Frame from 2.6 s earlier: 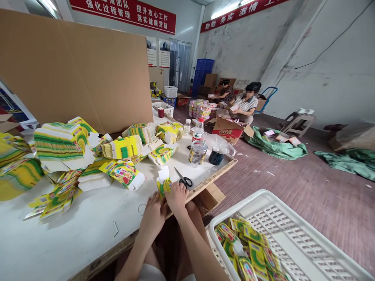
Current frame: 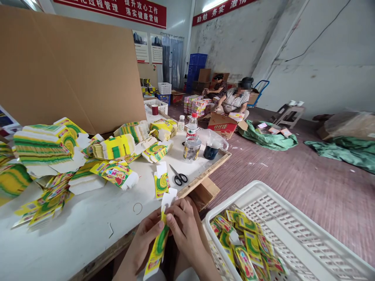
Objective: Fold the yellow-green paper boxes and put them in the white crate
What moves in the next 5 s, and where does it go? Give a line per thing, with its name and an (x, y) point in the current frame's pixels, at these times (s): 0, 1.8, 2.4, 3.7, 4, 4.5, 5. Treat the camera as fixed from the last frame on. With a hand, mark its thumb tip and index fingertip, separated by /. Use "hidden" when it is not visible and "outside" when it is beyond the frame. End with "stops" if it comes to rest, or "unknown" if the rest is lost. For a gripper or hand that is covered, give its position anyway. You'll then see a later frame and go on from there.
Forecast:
yellow-green paper box: (159, 237) (165, 219) (169, 223) (172, 232) stops
left hand: (165, 221)/(171, 208) (161, 213)/(152, 202) (161, 217)/(154, 195) (168, 226)/(161, 198) (168, 225)/(165, 203) stops
right hand: (167, 212)/(164, 218) (174, 207)/(174, 201) (175, 209)/(173, 196) unknown

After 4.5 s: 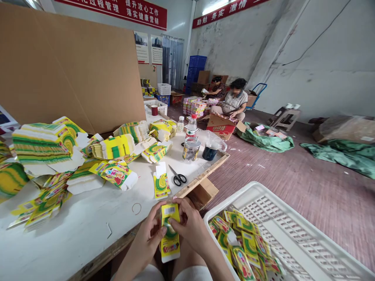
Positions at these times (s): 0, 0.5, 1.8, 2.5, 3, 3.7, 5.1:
yellow-green paper box: (161, 182) (161, 182) (155, 180) (152, 184) (157, 204) (163, 221) (166, 222)
left hand: (167, 224)/(166, 201) (166, 224)/(164, 201) (154, 205)/(160, 201) (156, 204)/(159, 199) (149, 205)/(161, 200) (161, 216)/(164, 206) (166, 220)/(170, 210)
right hand: (174, 219)/(169, 203) (175, 213)/(171, 201) (158, 187)/(165, 185) (160, 180)/(161, 180) (164, 201)/(161, 211) (169, 210)/(164, 205) (174, 204)/(174, 215)

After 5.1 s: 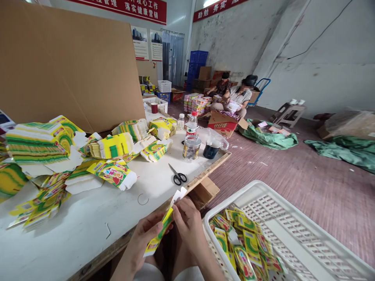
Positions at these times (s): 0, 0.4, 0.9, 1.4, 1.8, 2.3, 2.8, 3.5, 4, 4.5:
yellow-green paper box: (164, 224) (162, 221) (163, 218) (160, 218) (162, 214) (166, 217) (170, 228) (173, 230) stops
left hand: (164, 222)/(168, 211) (162, 215)/(163, 207) (159, 212)/(160, 204) (156, 209)/(157, 204) (159, 211)/(157, 205) (161, 213)/(152, 194) (164, 226)/(159, 202) (167, 226)/(157, 195) (166, 222)/(162, 204) (167, 223)/(166, 204)
right hand: (173, 205)/(173, 217) (179, 205)/(180, 194) (164, 214)/(162, 206) (163, 213)/(160, 212) (165, 211)/(163, 209) (173, 206)/(174, 198) (174, 208)/(172, 199) (177, 206)/(177, 191) (175, 212)/(172, 201) (177, 215)/(171, 201)

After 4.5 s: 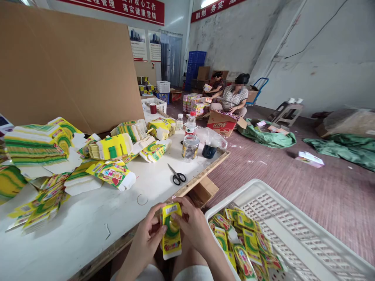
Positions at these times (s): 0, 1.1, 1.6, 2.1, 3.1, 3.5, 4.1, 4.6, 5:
thick stack of flat yellow-green boxes: (113, 174) (113, 174) (113, 174) (113, 174) (113, 175) (111, 174) (119, 183) (150, 179) (150, 176)
left hand: (166, 223)/(165, 204) (166, 223)/(165, 203) (167, 222)/(165, 203) (170, 222)/(170, 203) (110, 178)/(104, 168) (109, 180)/(112, 177) (117, 187)/(122, 183) (143, 180)/(148, 180) (142, 176)/(144, 173)
right hand: (176, 215)/(171, 201) (174, 216)/(171, 202) (175, 211)/(169, 200) (177, 208)/(176, 207) (182, 193)/(181, 193) (126, 172)/(128, 169) (122, 196)/(136, 171) (154, 190)/(151, 173) (151, 195)/(143, 188)

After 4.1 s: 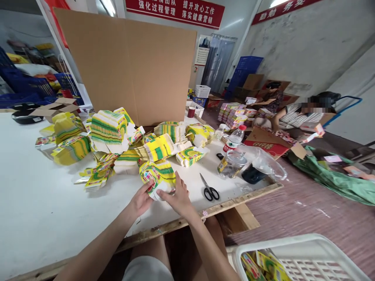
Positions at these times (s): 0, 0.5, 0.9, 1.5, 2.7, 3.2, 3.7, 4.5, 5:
thick stack of flat yellow-green boxes: (158, 179) (187, 185) (186, 182) (183, 182) (185, 187) stops
loose bundle of flat yellow-green boxes: (98, 173) (98, 173) (98, 173) (94, 174) (70, 218) (84, 206) (111, 203) (158, 197) (157, 202)
left hand: (155, 181)/(159, 179) (178, 183)/(181, 184) (178, 179)/(179, 176) (110, 158)/(106, 153) (37, 235)/(43, 223) (76, 202)/(70, 199) unknown
right hand: (158, 192)/(173, 172) (189, 198)/(190, 180) (182, 200)/(176, 191) (177, 210)/(170, 207) (175, 209)/(170, 208) (172, 217)/(166, 215) (170, 225)/(163, 222) (158, 205)/(167, 189) (159, 215)/(165, 197)

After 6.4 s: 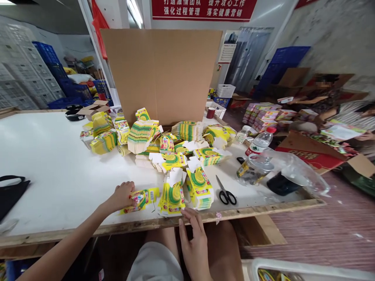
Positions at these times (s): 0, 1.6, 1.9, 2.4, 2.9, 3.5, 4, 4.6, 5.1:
yellow-green paper box: (139, 200) (222, 259) (228, 261) outside outside outside outside outside hidden
left hand: (134, 201)/(132, 194) (211, 242)/(220, 245) (213, 252)/(207, 225) outside/(192, 237) (166, 279)/(172, 256) outside/(175, 263) outside/(196, 259) outside (176, 192)/(169, 183)
right hand: (184, 220)/(181, 213) (218, 253)/(219, 243) (226, 256)/(224, 240) (213, 271)/outside outside/(184, 265) outside/(184, 261) outside/(199, 261) outside outside/(247, 271)

